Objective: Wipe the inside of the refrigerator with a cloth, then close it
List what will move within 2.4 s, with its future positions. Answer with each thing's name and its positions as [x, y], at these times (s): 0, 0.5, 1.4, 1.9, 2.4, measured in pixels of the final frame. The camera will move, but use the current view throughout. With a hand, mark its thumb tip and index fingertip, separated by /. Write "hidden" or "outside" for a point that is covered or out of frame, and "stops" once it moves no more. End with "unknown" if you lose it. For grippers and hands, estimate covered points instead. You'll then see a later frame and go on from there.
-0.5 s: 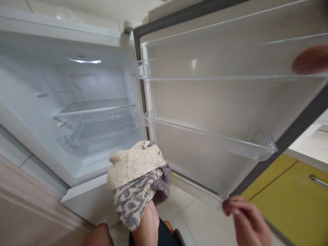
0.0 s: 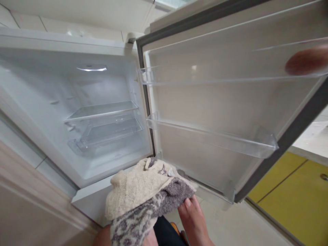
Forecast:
grey and cream patterned cloth: [146, 198] [155, 205] [193, 207] [284, 216] [242, 218]
white refrigerator door with clear racks: [215, 109] [215, 109] [215, 109] [215, 109] [206, 105]
right hand: [186, 198]/[181, 183] [168, 227]/[162, 192] [196, 206]/[195, 181] [270, 217]/[285, 212] [232, 219]/[244, 212]

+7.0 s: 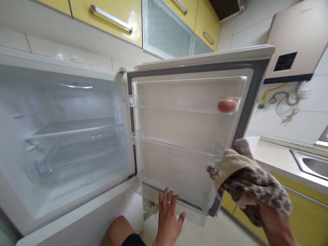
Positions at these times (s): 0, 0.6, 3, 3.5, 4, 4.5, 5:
grey and cream patterned cloth: [214, 188] [199, 174] [87, 165] [116, 116] [144, 122] [163, 135] [209, 147]
left hand: [177, 212]/[178, 197] [177, 213]/[179, 197] [90, 172]/[75, 164] [125, 121]/[106, 118] [148, 127]/[140, 117] [164, 141]/[162, 137] [209, 155]/[206, 149]

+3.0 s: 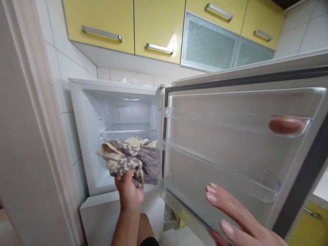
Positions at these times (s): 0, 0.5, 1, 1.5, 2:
grey and cream patterned cloth: [132, 159] [154, 124] [175, 131] [193, 146] [254, 174]
white refrigerator door with clear racks: [228, 154] [228, 154] [224, 154] [221, 155] [215, 146]
left hand: [133, 165]/[125, 156] [161, 129]/[148, 126] [179, 136]/[173, 126] [193, 153]/[192, 149] [253, 185]/[250, 176]

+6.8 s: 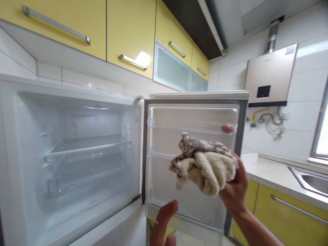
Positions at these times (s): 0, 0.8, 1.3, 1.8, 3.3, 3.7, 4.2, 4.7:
grey and cream patterned cloth: [204, 165] [174, 134] [148, 132] [174, 139] [194, 120] [171, 120] [156, 116] [140, 119]
left hand: [170, 217]/[172, 201] [181, 215]/[180, 214] unknown
right hand: [208, 170]/[222, 151] [177, 131]/[173, 118] [137, 141]/[131, 140] [169, 145]/[162, 143] [190, 120]/[177, 123] [165, 118]/[153, 118] [154, 110]/[147, 102] [132, 132]/[125, 131]

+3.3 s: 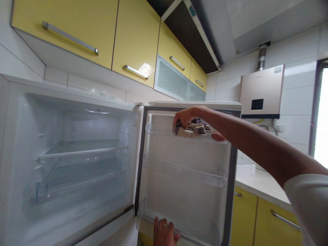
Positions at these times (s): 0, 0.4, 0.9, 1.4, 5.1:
grey and cream patterned cloth: [191, 128] [169, 127] [154, 122] [138, 125] hidden
right hand: [186, 128]/[174, 130] [163, 125]/[151, 124] [152, 116]/[146, 109] [129, 137]/[122, 136] unknown

